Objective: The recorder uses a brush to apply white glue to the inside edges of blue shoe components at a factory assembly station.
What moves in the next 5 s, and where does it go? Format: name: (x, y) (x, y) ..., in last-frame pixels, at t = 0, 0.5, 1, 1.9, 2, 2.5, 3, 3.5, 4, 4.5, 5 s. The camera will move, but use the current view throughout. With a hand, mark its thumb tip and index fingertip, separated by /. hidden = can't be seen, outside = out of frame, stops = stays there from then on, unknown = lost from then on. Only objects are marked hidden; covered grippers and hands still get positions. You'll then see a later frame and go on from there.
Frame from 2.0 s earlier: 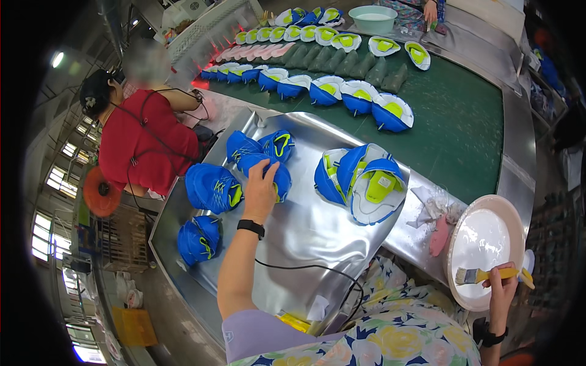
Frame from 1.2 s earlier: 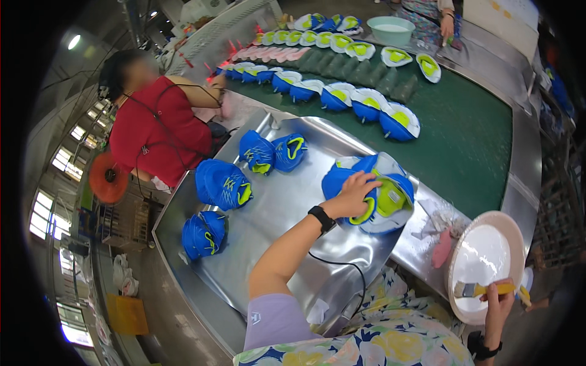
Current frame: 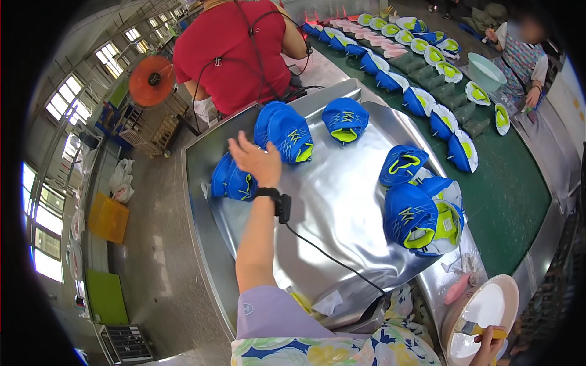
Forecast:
yellow-handled glue brush: (484, 331) (482, 332) (479, 333) (476, 331) (476, 333) (471, 340) (473, 341) (472, 346) (471, 354) (481, 352) (485, 343)
blue shoe upper with lime lining: (410, 217) (410, 217) (410, 217) (410, 217) (410, 217) (410, 217) (410, 217) (406, 176) (383, 177) stops
blue shoe upper with lime lining: (403, 165) (403, 165) (403, 165) (403, 165) (403, 165) (403, 165) (403, 165) (393, 146) (386, 146) stops
stack of blue shoe uppers: (233, 179) (240, 176) (254, 175) (262, 173) (261, 173) (350, 134) (350, 125) stops
pile of blue shoe uppers with white and lime lining: (440, 214) (440, 214) (440, 214) (440, 214) (440, 214) (440, 214) (440, 214) (425, 170) (415, 174) stops
left hand: (268, 143)/(240, 133) (243, 177)/(211, 177) (256, 181)/(249, 176) (286, 178)/(259, 172) (290, 178)/(270, 173) (366, 145)/(363, 143) (442, 255)/(462, 250) (408, 194)/(415, 186) (433, 232)/(436, 219) (427, 357)/(438, 350) (421, 343)/(427, 331)
right hand: (491, 329)/(485, 336) (490, 331)/(485, 339) (487, 331)/(480, 340) (486, 327)/(485, 331) (486, 330)/(485, 334) (478, 340)/(480, 341) (478, 340)/(479, 342) (476, 347)/(477, 348) (475, 354)/(476, 355) (492, 353)/(488, 351) (492, 344)/(489, 340)

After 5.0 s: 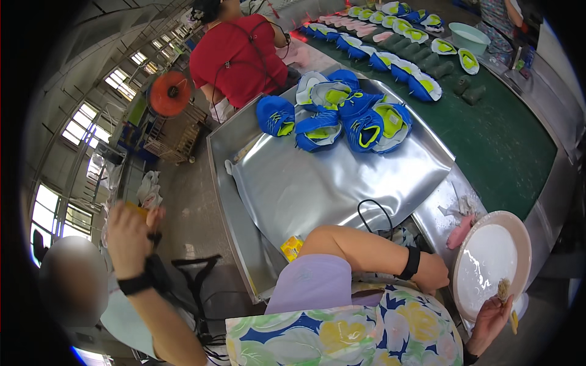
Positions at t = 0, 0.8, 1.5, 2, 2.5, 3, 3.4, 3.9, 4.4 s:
yellow-handled glue brush: (504, 296) (498, 300) (500, 298) (503, 291) (496, 293) (492, 293) (498, 298) stops
right hand: (512, 296)/(507, 290) (509, 301)/(506, 298) (509, 304)/(505, 304) (510, 303)/(508, 298) (508, 300)/(501, 300) stops

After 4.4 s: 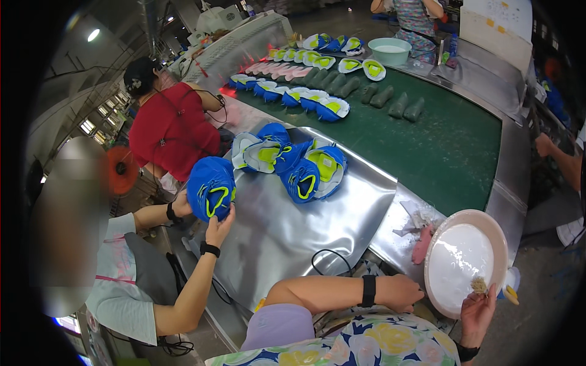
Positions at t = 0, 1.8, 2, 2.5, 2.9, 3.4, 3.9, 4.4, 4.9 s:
yellow-handled glue brush: (482, 289) (477, 294) (479, 290) (478, 289) (477, 290) (473, 290) stops
blue shoe upper with lime lining: hidden (260, 207) (260, 207) (260, 207) (260, 207) (273, 185) (316, 168) (360, 222) (356, 229)
left hand: (407, 311)/(412, 297) (405, 311)/(410, 299) (407, 313)/(412, 299) (311, 202)/(320, 183) (254, 215)/(264, 223) (271, 191)/(268, 188) (295, 178)/(290, 173) (356, 227)/(354, 216) (340, 235)/(353, 232)

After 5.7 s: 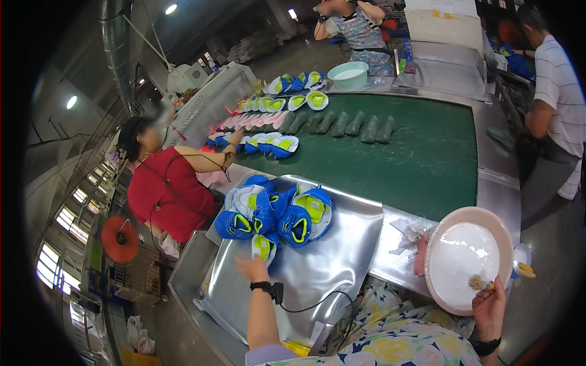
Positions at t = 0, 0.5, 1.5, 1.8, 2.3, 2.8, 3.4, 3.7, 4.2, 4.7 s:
yellow-handled glue brush: (483, 285) (487, 282) (490, 282) (490, 284) (491, 271) (482, 282) (472, 277) (475, 279) (478, 281) (484, 276)
left hand: (255, 256)/(239, 258) (256, 214)/(237, 206) (291, 165)/(277, 162) (307, 159)/(311, 159) (472, 325)/(475, 324) (421, 322)/(434, 308) (427, 313)/(432, 300) (428, 312)/(437, 296) (430, 313)/(444, 295) (406, 210)/(397, 169)
right hand: (500, 277)/(495, 284) (503, 275)/(498, 281) (504, 275)/(498, 281) (505, 278)/(500, 286) (504, 272)/(502, 274) (501, 275)/(493, 283) (487, 277)/(481, 280) (488, 275)/(481, 280) (491, 277)/(486, 284) (498, 273)/(493, 281)

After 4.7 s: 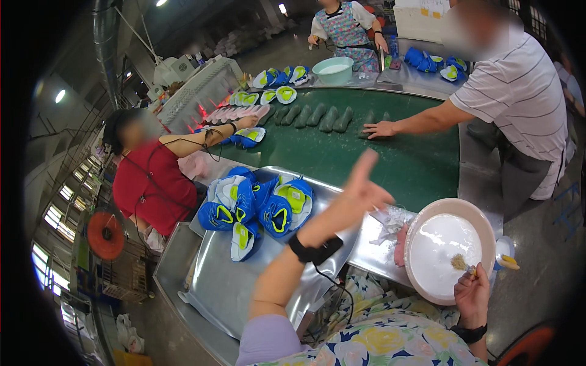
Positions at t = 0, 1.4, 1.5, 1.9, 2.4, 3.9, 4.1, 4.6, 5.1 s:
yellow-handled glue brush: (466, 266) (471, 274) (471, 274) (470, 276) (469, 277) (471, 269) (470, 266) (467, 273) (480, 273)
blue shoe upper with lime lining: hidden hidden hidden hidden hidden (250, 327) (250, 327) (263, 306) (358, 233)
left hand: (381, 194)/(372, 155) (308, 168)/(286, 151) (308, 164)/(285, 148) (310, 174)/(292, 156) (325, 182)/(311, 161) (383, 228)/(381, 211) (332, 257)/(335, 240) (272, 295)/(280, 282) (344, 223)/(352, 210)

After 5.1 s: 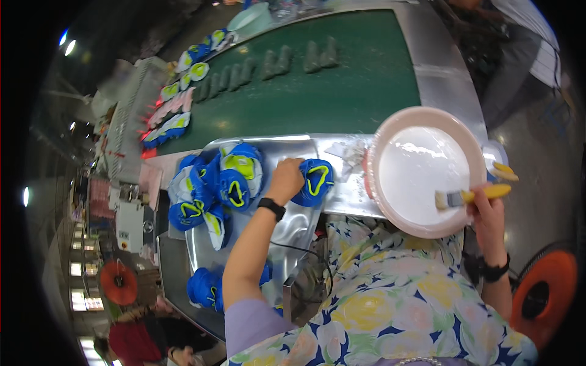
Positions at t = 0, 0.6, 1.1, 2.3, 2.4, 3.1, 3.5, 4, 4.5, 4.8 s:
yellow-handled glue brush: (472, 196) (413, 189) (461, 134) (451, 153) (450, 146) (448, 155) (451, 165) (446, 163) (449, 183) (433, 164)
blue shoe upper with lime lining: (312, 181) (327, 183) (440, 159) (446, 192) (454, 190) (266, 108) (188, 138) stops
blue shoe upper with lime lining: hidden hidden hidden hidden hidden hidden hidden (245, 270) (282, 197) (310, 178)
left hand: (299, 174)/(303, 156) (311, 170)/(310, 160) (359, 126)/(379, 119) (389, 156)/(402, 154) (383, 145)/(404, 145) (267, 116)/(270, 111) (212, 133)/(213, 132) (252, 260)/(241, 233) (267, 203)/(265, 184) (292, 206)/(299, 184)
right hand: (477, 189)/(472, 190) (410, 199)/(415, 192) (454, 138)/(464, 135) (442, 173)/(450, 159) (446, 154)/(455, 145) (450, 152)/(454, 148) (453, 158)/(456, 155) (449, 154)/(449, 153) (450, 182)/(453, 179) (429, 167)/(434, 167)

